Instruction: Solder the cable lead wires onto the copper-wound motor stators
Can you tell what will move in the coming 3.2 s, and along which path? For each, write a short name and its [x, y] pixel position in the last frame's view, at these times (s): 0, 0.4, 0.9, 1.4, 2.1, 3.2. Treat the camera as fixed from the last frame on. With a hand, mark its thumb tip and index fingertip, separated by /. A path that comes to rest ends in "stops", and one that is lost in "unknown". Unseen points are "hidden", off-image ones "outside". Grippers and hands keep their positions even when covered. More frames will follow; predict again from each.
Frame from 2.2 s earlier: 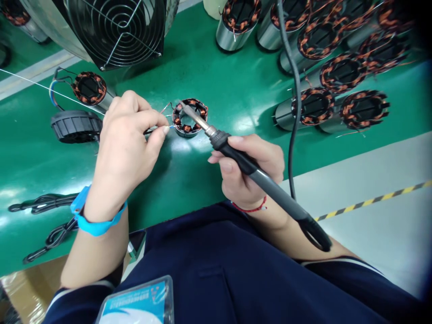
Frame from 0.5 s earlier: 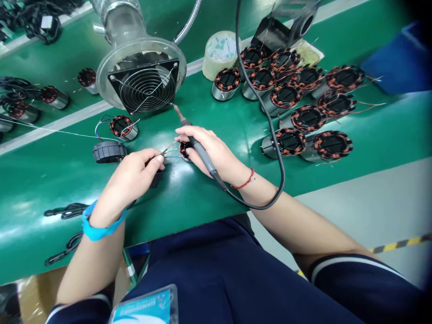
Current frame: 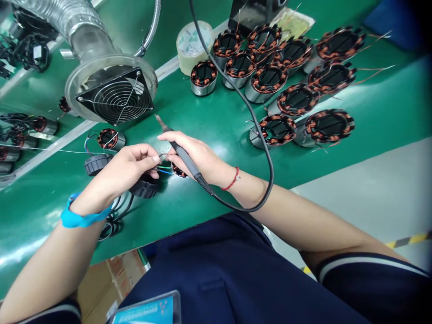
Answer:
soldering iron: [182, 155] [184, 156] [182, 168] [182, 168] [191, 162] [189, 166]
solder wire: [71, 151] [72, 150] [62, 149] [71, 149] [67, 150] [62, 150]
left hand: [163, 159]/[158, 167] [163, 157]/[164, 161] [148, 166]/[143, 164] [158, 163]/[160, 168] [154, 167]/[151, 166] [169, 171]/[162, 176]
right hand: [169, 156]/[158, 141] [176, 151]/[162, 134] [173, 165]/[159, 152] [170, 165]/[159, 150] [180, 157]/[167, 139] [174, 167]/[164, 145]

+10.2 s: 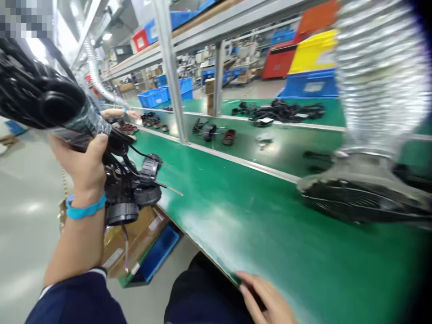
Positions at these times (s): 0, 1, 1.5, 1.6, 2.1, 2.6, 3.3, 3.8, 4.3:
bundle of black cables with motor caps: [95, 144] [205, 186] [212, 185] [212, 186] [221, 200] [225, 202] [229, 193] [241, 199] hidden
left hand: [103, 131]/[79, 115] [189, 171]/[190, 164] [200, 190]/[196, 181] [203, 205]/[198, 196] [244, 313]/[234, 235] [213, 211]/[206, 190] [204, 195]/[217, 180] [242, 209]/[246, 216] unknown

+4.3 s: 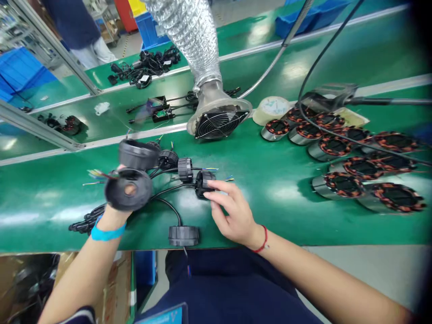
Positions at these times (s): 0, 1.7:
right hand: [214, 202]/[203, 198] [195, 186]/[193, 183]

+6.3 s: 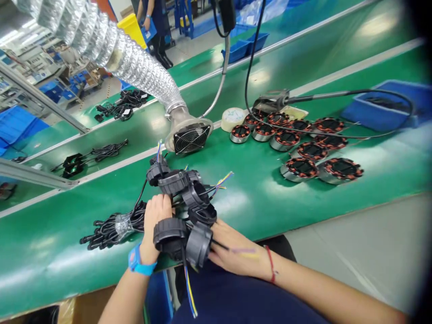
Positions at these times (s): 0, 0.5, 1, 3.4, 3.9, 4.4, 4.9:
bundle of black cables with motor caps: [169, 212] [170, 204] [165, 204] [218, 190] [218, 190] [215, 201] [198, 209]
small blue bin of black sleeves: [381, 108] [381, 108] [381, 108] [381, 108] [414, 102] [385, 122] [235, 161]
left hand: [172, 204]/[172, 197] [168, 214]/[171, 192] [146, 161]/[151, 165] unknown
right hand: [203, 247]/[193, 239] [211, 222]/[208, 204] [230, 213]/[222, 208] outside outside [398, 138]/[401, 148] [248, 159]/[244, 157]

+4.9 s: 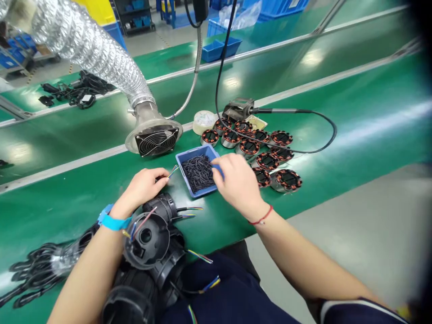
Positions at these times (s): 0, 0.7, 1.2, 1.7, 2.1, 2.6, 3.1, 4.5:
bundle of black cables with motor caps: [138, 252] [138, 239] [144, 229] [147, 222] [149, 220] [141, 217] [148, 208] [151, 208]
small blue bin of black sleeves: [200, 171] [197, 156] stops
small black heat-shrink sleeve: hidden hidden hidden [192, 155] [192, 155] [173, 158] [172, 162] [174, 165]
left hand: [169, 179]/[170, 181] [167, 179]/[171, 179] [168, 179]/[171, 179] [167, 177]/[169, 178] [170, 175]/[171, 174] [166, 172]/[168, 177] stops
right hand: [213, 169]/[210, 165] [193, 163]/[188, 158] [193, 160]/[191, 160] [194, 157]/[190, 157] [195, 155]/[190, 155] [177, 159]/[172, 161] [176, 161]/[171, 162] [177, 163]/[172, 167]

